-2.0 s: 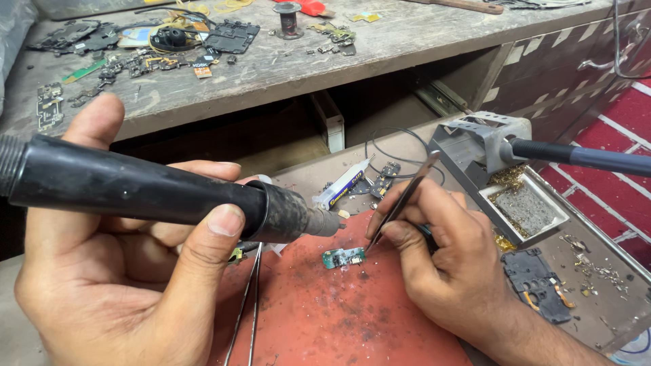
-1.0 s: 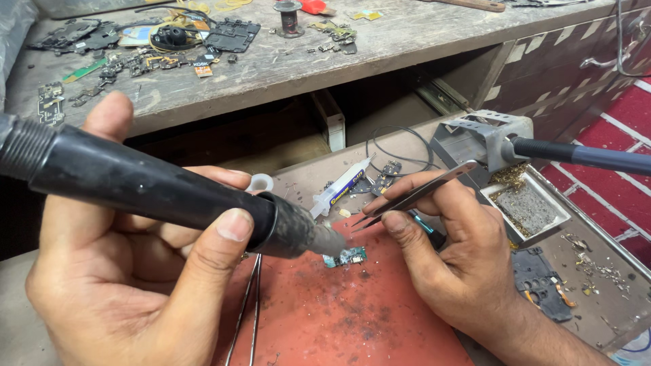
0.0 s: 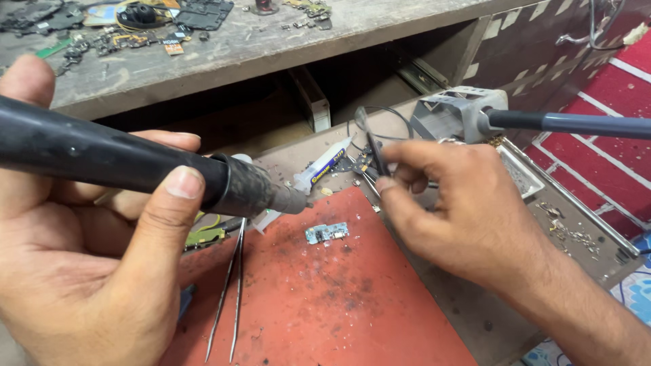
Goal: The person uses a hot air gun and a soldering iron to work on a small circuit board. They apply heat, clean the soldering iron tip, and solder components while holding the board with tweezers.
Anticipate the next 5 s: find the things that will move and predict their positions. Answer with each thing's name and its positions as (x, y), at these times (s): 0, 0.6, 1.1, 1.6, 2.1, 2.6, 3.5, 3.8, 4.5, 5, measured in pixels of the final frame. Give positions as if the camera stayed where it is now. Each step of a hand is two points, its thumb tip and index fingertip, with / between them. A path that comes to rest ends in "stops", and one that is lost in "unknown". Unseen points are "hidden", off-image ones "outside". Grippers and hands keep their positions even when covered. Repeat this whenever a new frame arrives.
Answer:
black hot air gun: (137, 165) (136, 166) (140, 162) (249, 71) (286, 58) (373, 29) (266, 32) (266, 38) (280, 52) (290, 60)
dark metal tweezers: (375, 155) (381, 197) stops
blue soldering iron: (565, 123) (565, 123) (565, 123) (584, 124) outside (586, 186) (573, 190) (577, 189) (575, 174) (580, 171)
left hand: (188, 170)/(39, 79) (182, 181)/(57, 98) (184, 162)/(40, 71) (324, 97)/(235, 6) (353, 85)/outside (423, 48)/outside (327, 71)/outside (336, 70)/outside (342, 81)/(265, 3) (344, 84)/(271, 9)
right hand: (388, 184)/(380, 158) (385, 192)/(414, 198) (546, 150)/(565, 143) (521, 120)/(522, 104) (628, 130)/(605, 141) (538, 158)/(532, 148) (525, 161)/(522, 151) (528, 159)/(517, 153) (531, 154)/(523, 143) (531, 151)/(522, 140)

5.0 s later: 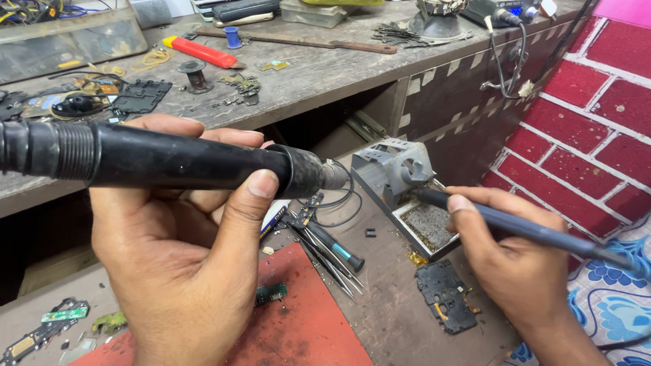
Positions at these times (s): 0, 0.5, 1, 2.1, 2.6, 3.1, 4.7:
black hot air gun: (209, 165) (212, 169) (208, 165) (217, 169) outside hidden hidden
blue soldering iron: (498, 219) (503, 223) (491, 226) (524, 227) (486, 174) hidden hidden
left hand: (261, 176)/(188, 128) (270, 179)/(192, 128) (268, 179)/(196, 130) (273, 184)/(194, 128) outside unknown
right hand: (456, 203)/(449, 192) (459, 204)/(450, 198) (450, 204)/(445, 199) (487, 202)/(474, 198) (519, 189)/(487, 149) (56, 83)/(109, 101) outside

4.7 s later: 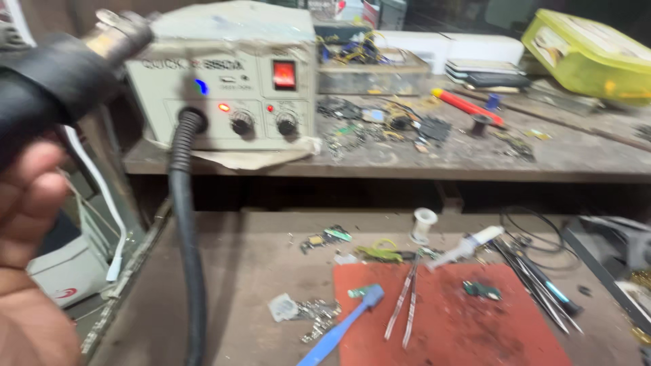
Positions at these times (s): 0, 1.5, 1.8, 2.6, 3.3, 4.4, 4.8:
black hot air gun: hidden outside outside outside (50, 9) outside hidden
blue soldering iron: hidden (322, 59) (322, 41) (328, 20) outside outside outside
right hand: (426, 68)/(438, 60) (277, 90)/(277, 41) (271, 84)/(278, 30) (280, 44)/(283, 25) (265, 32)/(279, 0) outside outside

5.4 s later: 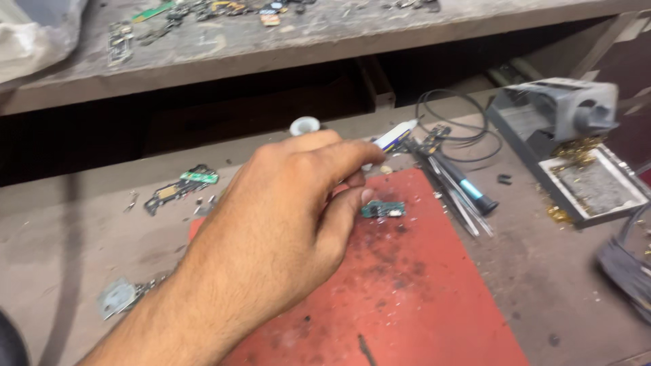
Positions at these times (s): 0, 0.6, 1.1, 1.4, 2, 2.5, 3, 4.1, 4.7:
dark metal tweezers: hidden hidden hidden hidden hidden (401, 193) (364, 248) (343, 253) (300, 236)
blue soldering iron: hidden hidden outside (562, 260) (565, 235) (593, 215) (563, 237) (532, 267) (516, 269)
left hand: (370, 189)/(380, 163) (329, 211)/(346, 180) (340, 239)/(358, 214) (350, 261)/(358, 239) (387, 247)/(413, 233) (424, 202)/(427, 190) (359, 267)/(352, 251) (313, 275)/(325, 243) (321, 263)/(319, 259)
right hand: (637, 145)/(583, 136) (650, 222)/(607, 200) (602, 254)/(571, 229) (510, 259)/(493, 238) (518, 216)/(493, 202) (583, 194)/(555, 195) (531, 221)/(507, 200) (477, 256)/(462, 227) (451, 268)/(448, 234)

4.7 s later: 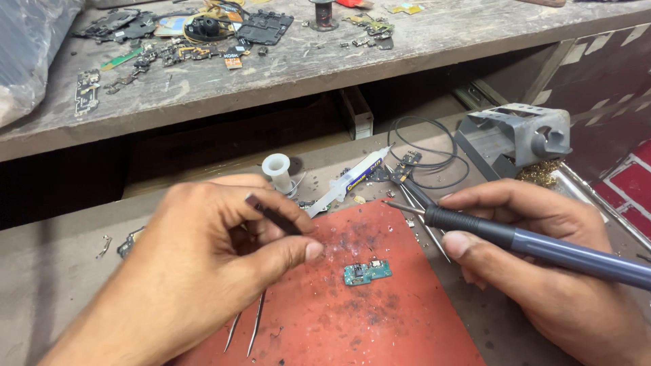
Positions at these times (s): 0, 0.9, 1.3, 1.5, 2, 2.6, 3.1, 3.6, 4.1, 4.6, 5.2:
dark metal tweezers: (279, 220) (301, 239) stops
blue soldering iron: (529, 243) (519, 260) (514, 260) (511, 258) (509, 250) (501, 238) (498, 239) (498, 233) (500, 234) (502, 234) (508, 236)
left hand: (307, 251)/(304, 245) (337, 262)/(339, 258) (338, 265)/(339, 261) (337, 265)/(339, 265) (337, 266)/(341, 268) (334, 266)/(337, 274) (333, 267)/(336, 274) (333, 266)/(338, 273) (333, 268)/(336, 275) (334, 267)/(335, 275) (335, 267)/(339, 268)
right hand: (454, 244)/(450, 206) (439, 266)/(428, 240) (432, 271)/(425, 252) (430, 273)/(423, 253) (431, 261)/(423, 242) (430, 250)/(423, 245) (429, 248)/(420, 246) (429, 243)/(427, 250) (428, 244)/(426, 248) (430, 243)/(427, 248) (436, 244)/(427, 236)

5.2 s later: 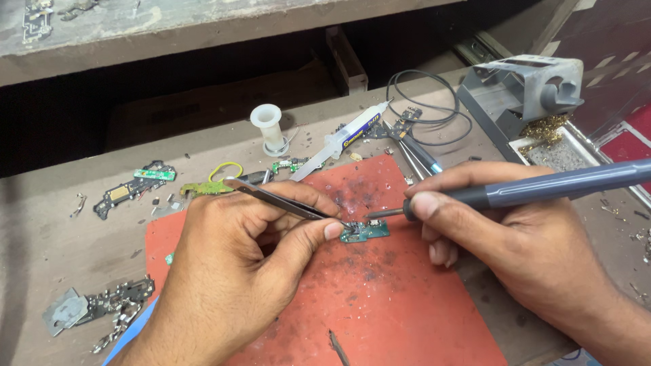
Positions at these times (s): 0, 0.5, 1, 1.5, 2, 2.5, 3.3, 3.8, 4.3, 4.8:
dark metal tweezers: (287, 204) (286, 206) (280, 206) (287, 206) (287, 204) (287, 198) (291, 192) (282, 195) (305, 191) (337, 186)
blue soldering iron: (509, 193) (501, 194) (526, 188) (514, 191) (508, 196) (508, 196) (516, 193) (528, 192) (538, 187) (545, 182)
small teal circuit board: (364, 231) (363, 233) (366, 232) (367, 233) (366, 235) (366, 235) (369, 231) (370, 231) (376, 212) (387, 212)
left hand: (325, 228)/(330, 230) (322, 230)/(327, 232) (325, 228)/(329, 225) (327, 228)/(334, 224) (330, 226)/(336, 222) (333, 222)/(337, 217) (334, 218)/(336, 206) (335, 225)/(337, 222) (348, 218)/(351, 212) (372, 215)/(360, 222)
right hand: (432, 204)/(423, 197) (424, 219)/(420, 205) (420, 215)/(412, 211) (424, 213)/(415, 210) (424, 216)/(415, 208) (421, 219)/(416, 213) (425, 212)/(412, 204) (433, 211)/(420, 204) (446, 196)/(431, 191) (456, 191)/(439, 187)

